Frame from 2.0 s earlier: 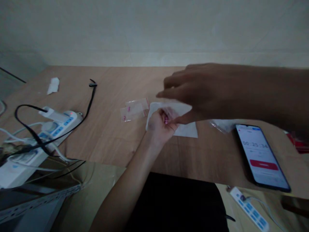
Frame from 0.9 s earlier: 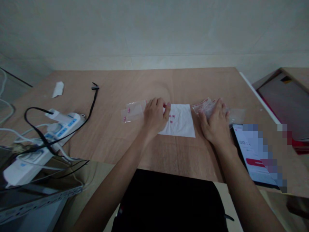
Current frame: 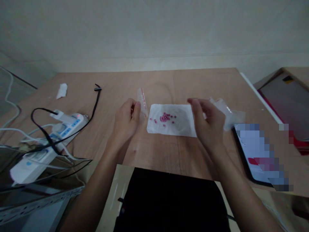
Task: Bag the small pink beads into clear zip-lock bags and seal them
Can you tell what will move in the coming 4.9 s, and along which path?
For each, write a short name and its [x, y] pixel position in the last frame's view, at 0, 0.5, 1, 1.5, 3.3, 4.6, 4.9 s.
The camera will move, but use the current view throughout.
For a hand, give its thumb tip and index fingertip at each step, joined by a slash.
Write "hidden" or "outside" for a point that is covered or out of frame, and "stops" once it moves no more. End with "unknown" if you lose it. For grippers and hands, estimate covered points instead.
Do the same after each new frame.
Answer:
small clear zip-lock bag: [142, 104] [153, 112] [159, 116] [174, 124] hidden [208, 107] hidden
small clear zip-lock bag: [132, 115] [132, 115] [132, 115] [132, 115] [132, 115] hidden [141, 114]
left hand: [139, 104]/[139, 112] [152, 105]/[154, 109] [160, 111]/[161, 118] [162, 125]/[159, 133] [165, 112]/[168, 116] [149, 105]/[143, 112] [142, 111]/[140, 115]
right hand: [191, 103]/[186, 100] [156, 113]/[149, 107] [160, 120]/[155, 114] [180, 119]/[177, 125] unknown

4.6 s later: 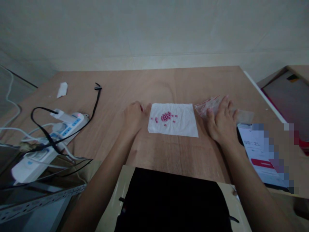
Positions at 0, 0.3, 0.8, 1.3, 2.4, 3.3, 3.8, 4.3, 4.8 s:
small clear zip-lock bag: hidden [142, 113] [166, 111] [171, 124] [175, 117] [170, 112] [166, 118] [169, 111] [212, 107]
left hand: [150, 104]/[144, 111] [143, 110]/[142, 114] [168, 115]/[164, 121] [170, 125]/[168, 133] [165, 108]/[162, 122] [178, 116]/[175, 117] [160, 108]/[170, 107] [165, 107]/[170, 105] [176, 108]/[174, 112]
right hand: [208, 110]/[224, 97] [212, 109]/[234, 93] [171, 111]/[165, 114] [173, 121]/[168, 126] [162, 131]/[170, 105] [165, 122]/[166, 105] [162, 90]/[169, 99] [172, 79]/[182, 88] [210, 112]/[221, 99]

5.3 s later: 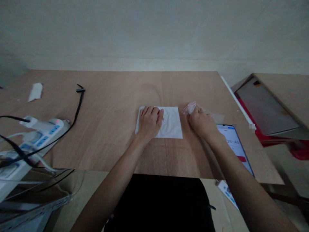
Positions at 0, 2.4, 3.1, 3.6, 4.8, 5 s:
stack of clear zip-lock bags: [196, 111] [105, 117] [107, 119] [101, 125] stops
small clear zip-lock bag: hidden hidden [109, 115] [121, 124] [136, 146] [134, 144]
left hand: [163, 110]/[160, 116] [120, 114]/[94, 108] [118, 115]/[98, 108] [133, 128]/[116, 105] [150, 150]/[138, 136] [145, 147]/[135, 136]

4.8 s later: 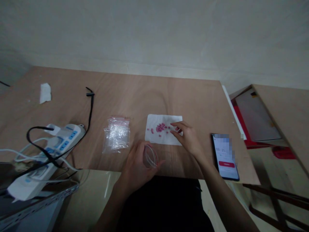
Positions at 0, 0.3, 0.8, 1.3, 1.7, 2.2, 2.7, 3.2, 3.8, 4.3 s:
small clear zip-lock bag: [150, 156] [148, 156] [148, 153] [153, 146] [158, 142] [162, 145] [163, 143] [165, 143] [165, 144] [170, 149]
left hand: [161, 159]/[152, 148] [157, 156]/[149, 148] [156, 154]/[151, 145] [160, 148]/[155, 140] [165, 144]/[160, 135] [172, 147]/[166, 138] [173, 149]/[160, 133] [158, 140]/[159, 143] [168, 141]/[167, 142] [170, 144]/[174, 147]

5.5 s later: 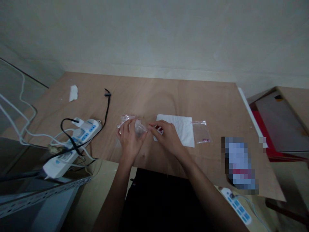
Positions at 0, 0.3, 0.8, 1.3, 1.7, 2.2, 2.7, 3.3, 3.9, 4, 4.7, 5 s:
small clear zip-lock bag: [140, 128] [140, 133] [157, 139] [158, 140] [170, 149] [167, 156] [163, 148] [154, 148] [153, 148] [153, 148] [145, 147] [145, 147]
left hand: [145, 130]/[136, 118] [148, 135]/[140, 119] [158, 140]/[160, 139] [163, 142]/[165, 148] [167, 151]/[167, 158] [168, 162]/[170, 139] [163, 148]/[167, 137] [158, 147]/[157, 143] [157, 147]/[158, 143] [157, 145]/[155, 142] [152, 144]/[148, 141] [152, 144]/[148, 141]
right hand: [149, 127]/[147, 126] [144, 130]/[141, 130] [162, 146]/[155, 137] [166, 148]/[157, 143] [176, 148]/[170, 149] [164, 157]/[162, 151] [166, 148]/[159, 148] [170, 135]/[168, 134] [156, 148]/[151, 148] [158, 142]/[152, 141] [164, 130]/[161, 132] [165, 130]/[161, 131]

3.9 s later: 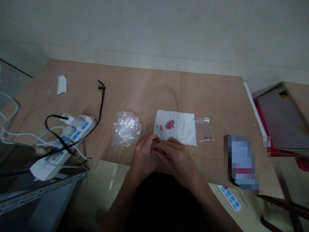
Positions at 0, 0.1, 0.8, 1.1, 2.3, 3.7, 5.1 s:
small clear zip-lock bag: [154, 149] [153, 149] [144, 147] [145, 147] [174, 167] [189, 158] [181, 161]
left hand: [158, 147]/[159, 143] [158, 146]/[156, 142] [152, 143]/[148, 141] [152, 144]/[148, 141] [168, 157]/[168, 159] [183, 149]/[181, 152] [180, 155]/[186, 156]
right hand: [158, 150]/[152, 150] [159, 142]/[153, 141] [165, 128]/[161, 129] [166, 127]/[162, 129] [183, 163]/[182, 154] [194, 153]/[190, 152] [186, 154]/[180, 153]

